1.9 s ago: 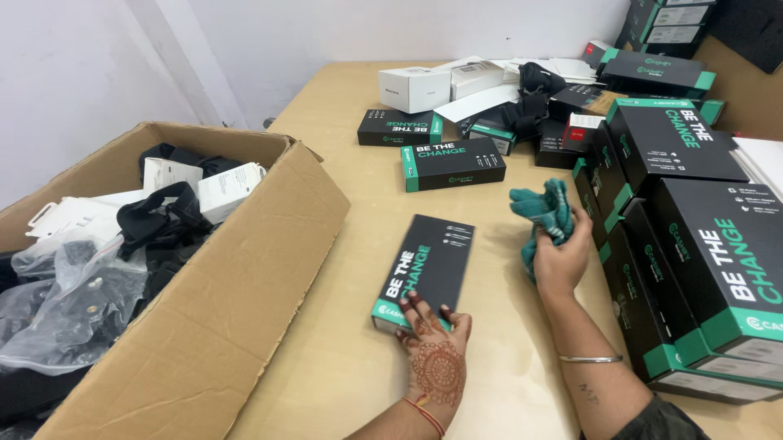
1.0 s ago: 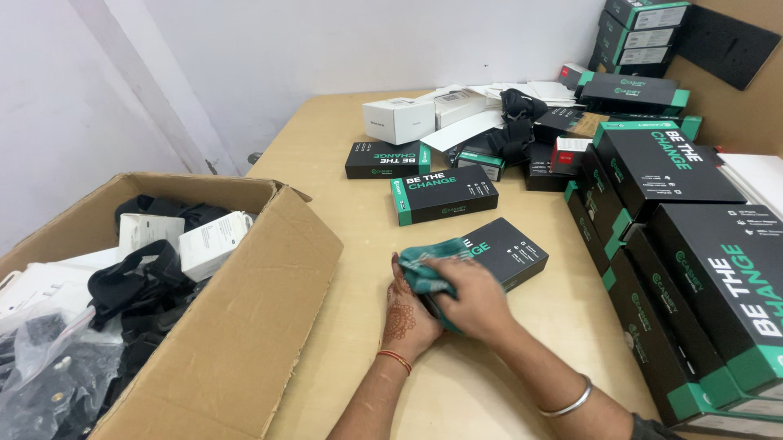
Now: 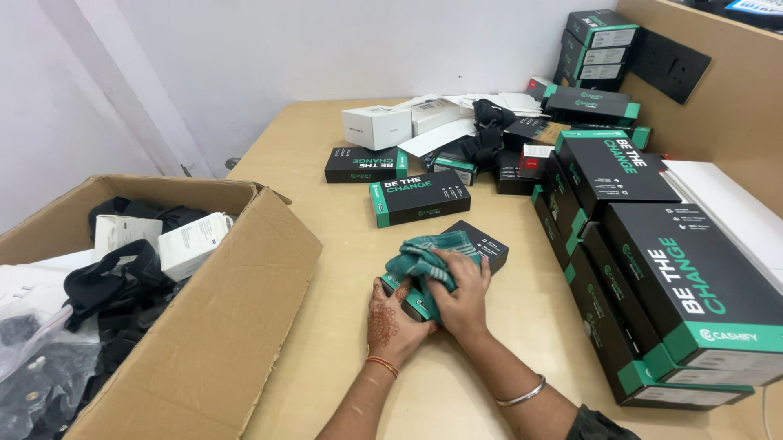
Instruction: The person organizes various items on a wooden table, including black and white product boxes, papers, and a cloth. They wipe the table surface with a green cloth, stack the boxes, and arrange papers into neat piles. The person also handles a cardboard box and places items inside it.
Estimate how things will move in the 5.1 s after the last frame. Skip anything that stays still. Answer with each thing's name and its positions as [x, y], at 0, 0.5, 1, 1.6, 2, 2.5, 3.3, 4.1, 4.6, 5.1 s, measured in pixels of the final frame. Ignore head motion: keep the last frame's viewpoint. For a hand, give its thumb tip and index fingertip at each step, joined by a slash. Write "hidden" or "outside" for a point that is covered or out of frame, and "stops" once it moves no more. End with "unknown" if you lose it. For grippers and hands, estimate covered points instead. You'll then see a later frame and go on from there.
green checked cloth: [428, 259] [549, 242] [470, 301] [503, 303] [482, 301] [442, 263] [407, 265] [414, 316] stops
black and green product box: [450, 263] [474, 262] [591, 156] [595, 138] [614, 162] stops
black and green product box: [420, 197] [420, 197] [420, 197] [420, 197] [420, 197] [420, 197] [420, 197] [360, 205] [363, 220] [356, 233]
black and green product box: [366, 164] [366, 164] [366, 164] [366, 164] [366, 164] [366, 164] [366, 164] [366, 164] [373, 178] [440, 245]
left hand: [441, 324]/[408, 271] [462, 305]/[458, 305] [616, 240]/[518, 203] [657, 178]/[585, 141] [618, 207]/[559, 177] [414, 253]/[381, 247] [406, 278]/[380, 257] [379, 217]/[359, 206] [379, 222]/[362, 216] [412, 247]/[361, 237]
right hand: [428, 280]/[434, 251] [526, 258]/[544, 241] [454, 306]/[458, 275] [499, 320]/[491, 297] [483, 326]/[485, 300] [432, 293]/[442, 267] [415, 255]/[423, 237] [378, 221]/[383, 185] [381, 233]/[402, 195] [441, 305]/[469, 271]

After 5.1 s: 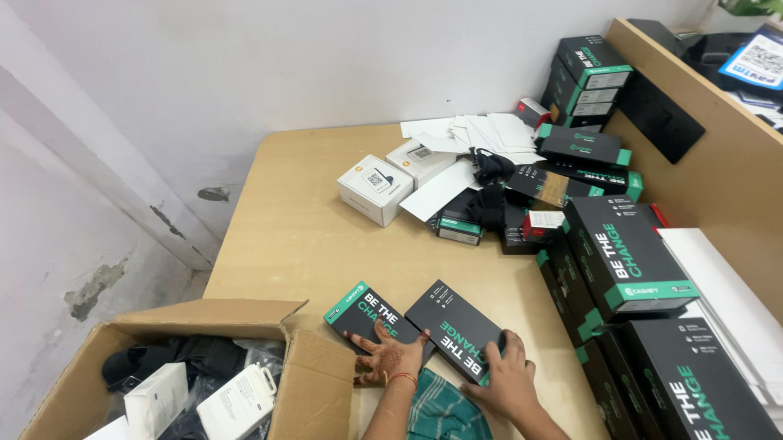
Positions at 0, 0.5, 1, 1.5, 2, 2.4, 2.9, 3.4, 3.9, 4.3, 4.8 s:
black and green product box: [373, 321] [380, 328] [435, 316] [589, 264] [638, 229] [638, 231] [632, 233] [641, 241] stops
black and green product box: [458, 330] [503, 341] [713, 385] [719, 390] [695, 366] [706, 373] [697, 374] [689, 380] [686, 393] stops
left hand: [430, 331]/[375, 318] [433, 332]/[373, 316] [488, 334]/[426, 306] [680, 308]/[589, 248] [741, 274]/[653, 210] [745, 268]/[662, 210] [744, 272]/[658, 211] [537, 294]/[520, 277] [430, 343]/[412, 318] [415, 320]/[407, 316] [411, 303]/[392, 294]
right hand: [464, 388]/[485, 348] [526, 408]/[539, 348] outside/[769, 423] outside/[765, 409] outside/[745, 430] outside/[738, 435] outside outside/[739, 416] [468, 409]/[480, 362] [429, 352]/[438, 322] [416, 274]/[434, 236]

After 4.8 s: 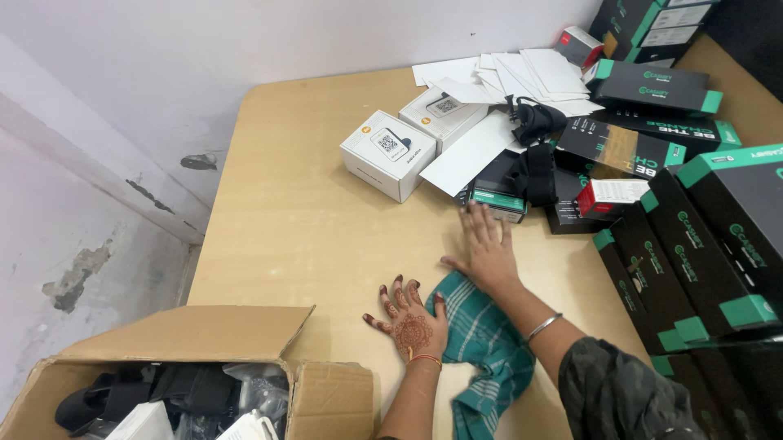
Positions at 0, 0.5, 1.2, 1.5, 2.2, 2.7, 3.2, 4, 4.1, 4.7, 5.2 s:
black and green box with brown tape: [499, 189] [505, 223] [527, 336] [561, 366] [595, 344] outside outside outside stops
black strap: [535, 175] [535, 175] [535, 175] [551, 272] [449, 255] [453, 264] [453, 264] [453, 264] [453, 264] [445, 268] [439, 249]
left hand: [438, 296]/[413, 284] [439, 296]/[415, 286] [421, 318]/[423, 290] [541, 291]/[546, 258] [495, 257]/[480, 254] outside outside [482, 379]/[459, 338] [474, 374]/[451, 332] [452, 319]/[432, 284] [448, 308]/[429, 285]
right hand: [442, 258]/[464, 209] [477, 289]/[509, 258] [640, 371]/[589, 364] [636, 424]/[682, 402] outside outside outside outside/[520, 383] [503, 422]/[498, 360] [457, 300]/[458, 233] [458, 280]/[438, 196]

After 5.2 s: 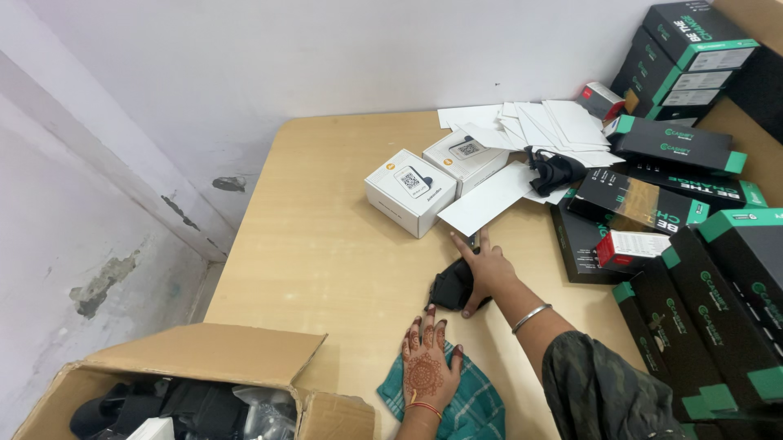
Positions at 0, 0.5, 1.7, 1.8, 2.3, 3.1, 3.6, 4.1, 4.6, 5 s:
black strap: [453, 286] [453, 279] [493, 344] [488, 351] outside hidden hidden hidden hidden hidden
long white paper cards: [487, 198] [487, 198] [487, 198] [487, 198] [487, 198] [487, 198] [487, 198] [487, 198] [493, 214] [524, 331]
left hand: [458, 348]/[441, 323] [459, 336]/[438, 312] [484, 358]/[450, 322] [493, 362]/[442, 327] outside outside [494, 358]/[467, 326] [499, 318]/[475, 294] [494, 327]/[471, 299] [443, 340]/[435, 332]
right hand: [471, 320]/[455, 233] [468, 311]/[461, 241] [506, 339]/[516, 325] [505, 345]/[515, 330] outside outside [500, 352]/[510, 332] [528, 220]/[534, 221] [526, 198]/[531, 200] [535, 318]/[532, 319]

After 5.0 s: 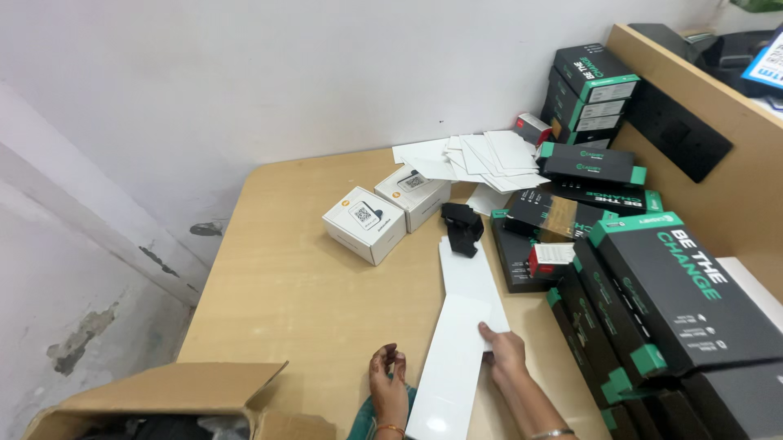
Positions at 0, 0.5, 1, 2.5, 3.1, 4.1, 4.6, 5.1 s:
green checked cloth: [373, 418] [373, 418] [373, 418] [373, 418] [373, 418] [373, 418] [373, 418] outside
long white paper cards: [462, 336] [451, 350] [484, 346] [458, 374] [753, 398] outside outside outside
left hand: [400, 354]/[394, 349] [480, 374]/[467, 355] [515, 364]/[498, 342] [457, 373]/[458, 377] [585, 360]/[636, 356] outside outside/[483, 427] outside/[399, 431]
right hand: [481, 325]/[481, 327] [498, 386]/[523, 336] [505, 364]/[510, 327] outside/[507, 375] outside outside outside/[762, 419] outside

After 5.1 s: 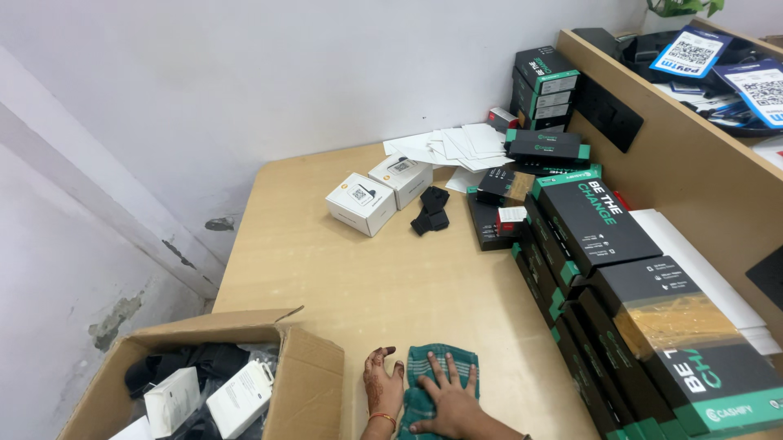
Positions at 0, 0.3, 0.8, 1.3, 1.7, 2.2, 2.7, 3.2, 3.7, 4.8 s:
green checked cloth: [443, 381] [438, 329] [452, 354] stops
black strap: [431, 210] [431, 210] [424, 210] [422, 233] [424, 315] [399, 373] [378, 395] [323, 399] [287, 419] [258, 415]
left hand: [399, 364]/[393, 351] [403, 344]/[397, 330] [429, 319]/[424, 294] [445, 349]/[443, 321] [440, 329]/[411, 292] [381, 357]/[373, 321] [352, 362]/[326, 335] [301, 389]/[275, 364] [300, 427]/[252, 395] [258, 406]/[258, 389]
right hand: [412, 433]/[419, 381] [410, 369]/[423, 320] [431, 246]/[430, 216] [428, 240]/[425, 222] [429, 303]/[432, 286] [390, 382]/[383, 364] [364, 410]/[356, 386] [308, 399]/[304, 379] [253, 423]/[262, 406] [270, 385]/[265, 368]

